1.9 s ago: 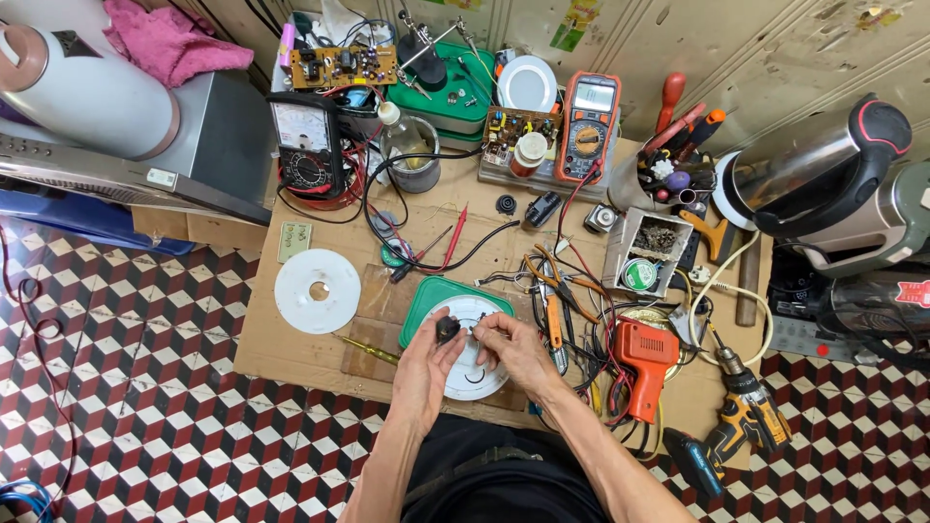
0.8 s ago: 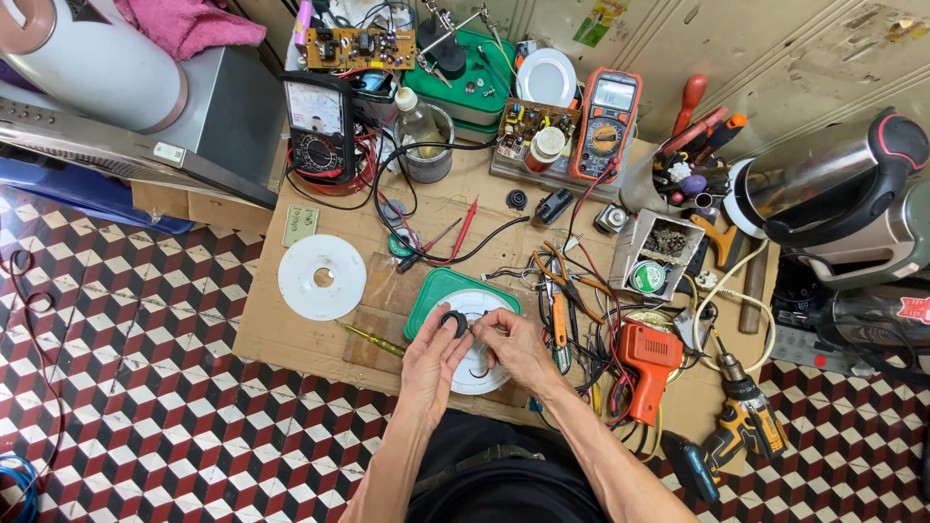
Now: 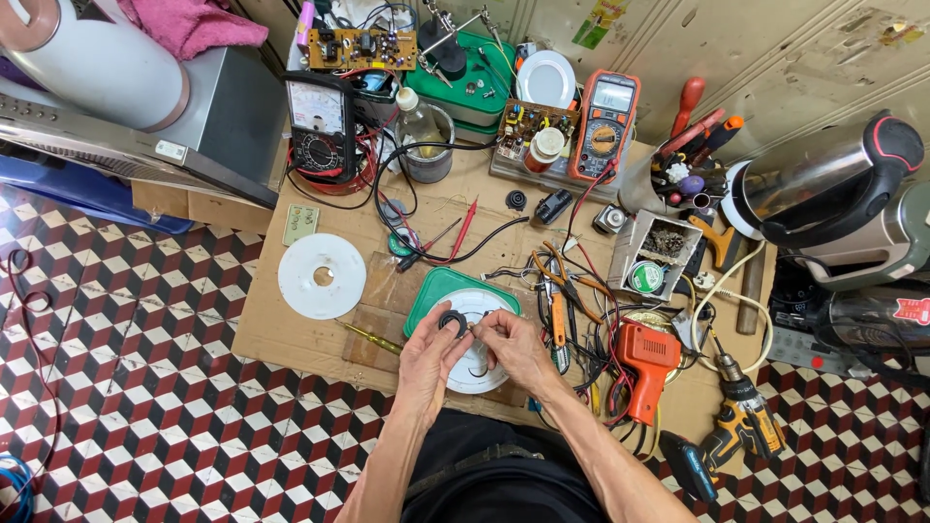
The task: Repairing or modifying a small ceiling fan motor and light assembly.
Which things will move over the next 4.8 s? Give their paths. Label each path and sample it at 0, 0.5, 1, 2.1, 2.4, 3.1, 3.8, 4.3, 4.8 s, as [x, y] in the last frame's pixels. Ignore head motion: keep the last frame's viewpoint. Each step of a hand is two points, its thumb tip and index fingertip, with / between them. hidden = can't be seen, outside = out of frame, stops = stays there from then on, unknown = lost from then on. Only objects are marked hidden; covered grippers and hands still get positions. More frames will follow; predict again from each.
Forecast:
small round black connector: [453, 323] [457, 320] [458, 322] [460, 318] [462, 319] [464, 318] stops
left hand: [450, 327]/[449, 304] [457, 323]/[456, 305] [457, 326]/[456, 308] [459, 319]/[461, 305] [460, 317]/[463, 304] [464, 317]/[465, 305] [468, 316]/[469, 305] stops
right hand: [476, 327]/[478, 336] [478, 325]/[478, 336] [483, 323]/[482, 335] [484, 319]/[482, 333] [484, 320]/[482, 332] [486, 322]/[483, 335] [488, 324]/[486, 333] [495, 317]/[490, 329] [492, 317]/[488, 330]

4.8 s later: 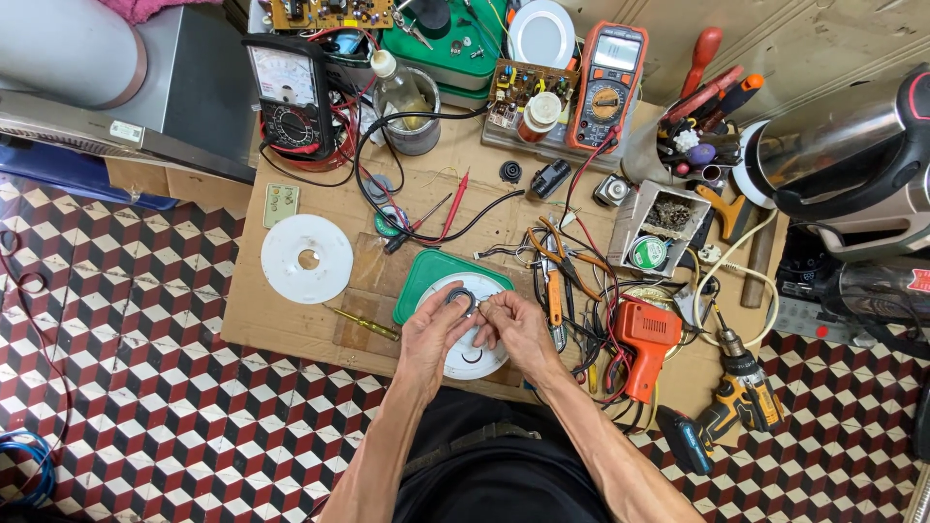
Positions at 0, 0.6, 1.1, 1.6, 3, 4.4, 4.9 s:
small round black connector: [461, 301] [459, 302] [452, 300] [455, 304] [445, 318] [452, 306] [450, 309]
thin wire with metal contact: [478, 305] [477, 306] [470, 306] [471, 310] [462, 321] stops
left hand: [460, 301]/[462, 286] [459, 301]/[462, 288] [448, 299]/[450, 284] [453, 304]/[451, 282] [445, 334]/[445, 307] [450, 303]/[447, 279] [448, 306]/[444, 282]
right hand: [485, 303]/[481, 316] [484, 304]/[481, 314] [478, 305]/[474, 313] [474, 309]/[475, 320] [467, 327]/[467, 323] stops

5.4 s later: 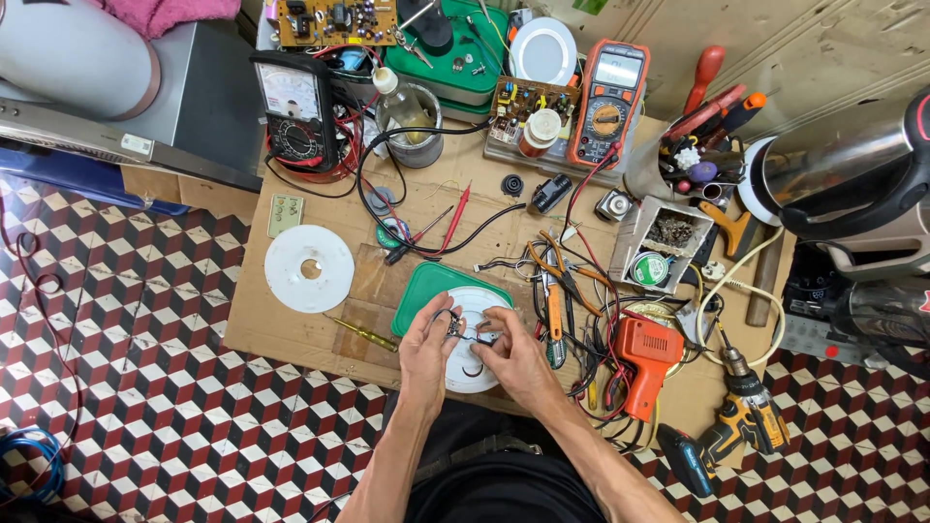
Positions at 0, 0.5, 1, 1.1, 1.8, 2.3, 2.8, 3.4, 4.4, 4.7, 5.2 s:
small round black connector: [446, 323] [440, 332] [442, 326] [442, 326] [447, 321] [456, 303] [489, 289] stops
orange-handled needle-nose pliers: [567, 279] [567, 279] [567, 279] [567, 279] [567, 279] [567, 279] [567, 279] [567, 279] [576, 263] [654, 353] [562, 412]
thin wire with metal contact: [469, 338] [464, 342] [468, 339] [468, 339] [474, 335] [472, 318] [484, 327] [482, 305] [502, 303] [496, 308] [492, 319]
left hand: [445, 316]/[447, 296] [448, 344]/[448, 310] [456, 326]/[452, 304] [467, 326]/[454, 304] [466, 326]/[454, 310] [468, 310]/[458, 294] [472, 344]/[474, 326] [474, 307]/[472, 307] [496, 309]/[494, 299] [489, 313]/[488, 303] [483, 323]/[483, 313]
right hand: [473, 348]/[484, 317] [473, 334]/[475, 332] [462, 324]/[457, 328] [465, 322]/[460, 330] [489, 334]/[481, 346] [477, 327]/[472, 329] [496, 326]/[492, 321] [524, 331]/[510, 328] [584, 289]/[590, 284] [713, 363]/[714, 355] [529, 433]/[518, 403]

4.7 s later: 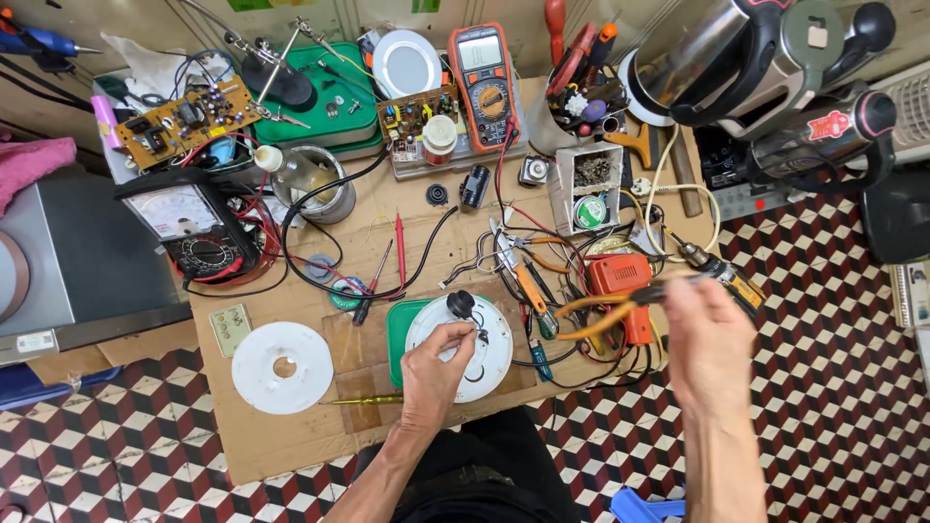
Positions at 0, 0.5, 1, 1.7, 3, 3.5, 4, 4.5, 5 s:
orange-handled needle-nose pliers: [628, 302] [580, 391] [639, 439] [526, 404] [495, 415] [496, 415] [499, 415] [502, 411] [505, 410]
thin wire with metal contact: [477, 328] [478, 340] [483, 342] [477, 350] stops
left hand: [472, 337]/[467, 327] [473, 348]/[468, 339] [480, 348]/[475, 343] [475, 357]/[471, 352] [473, 356]/[471, 350] stops
right hand: [678, 286]/[675, 278] [562, 428]/[539, 405] [653, 468]/[609, 477] [529, 408]/[527, 420] [493, 413]/[473, 419] [494, 412]/[475, 421] [500, 411]/[487, 427] [501, 408]/[491, 428] [502, 410]/[497, 430]

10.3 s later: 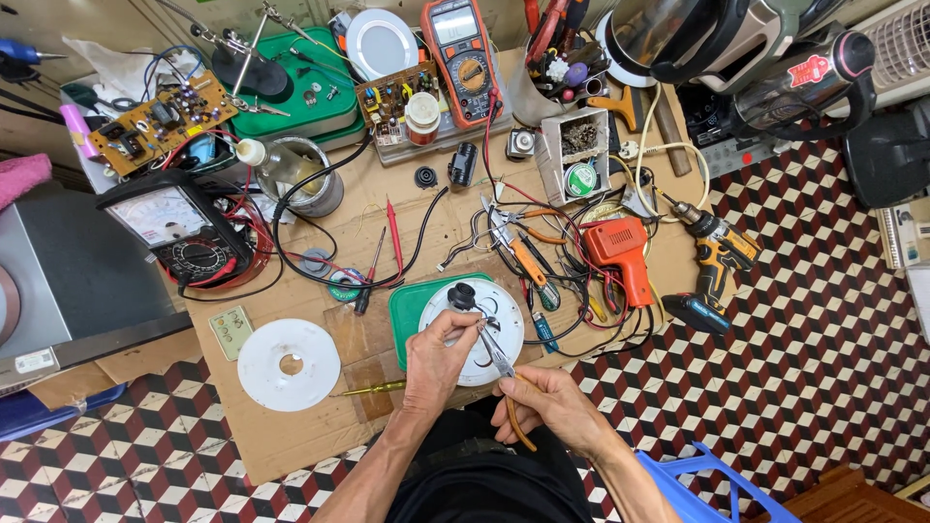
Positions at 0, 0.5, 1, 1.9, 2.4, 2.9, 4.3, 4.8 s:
orange-handled needle-nose pliers: [509, 379] [501, 379] [503, 378] [506, 378] [505, 380] [501, 381] [500, 378] [537, 242]
left hand: [479, 327]/[477, 320] [479, 325]/[476, 320] [476, 327]/[473, 319] [478, 324]/[474, 319] [478, 327]/[474, 322] [480, 326]/[472, 324] [475, 325]/[469, 321] [454, 323]/[455, 321]
right hand: [506, 378]/[496, 396] [501, 376]/[492, 397] [503, 374]/[492, 395] [501, 372]/[493, 394] [505, 376]/[492, 393] [503, 375]/[491, 397] [497, 371]/[494, 400] [536, 287]/[532, 306]

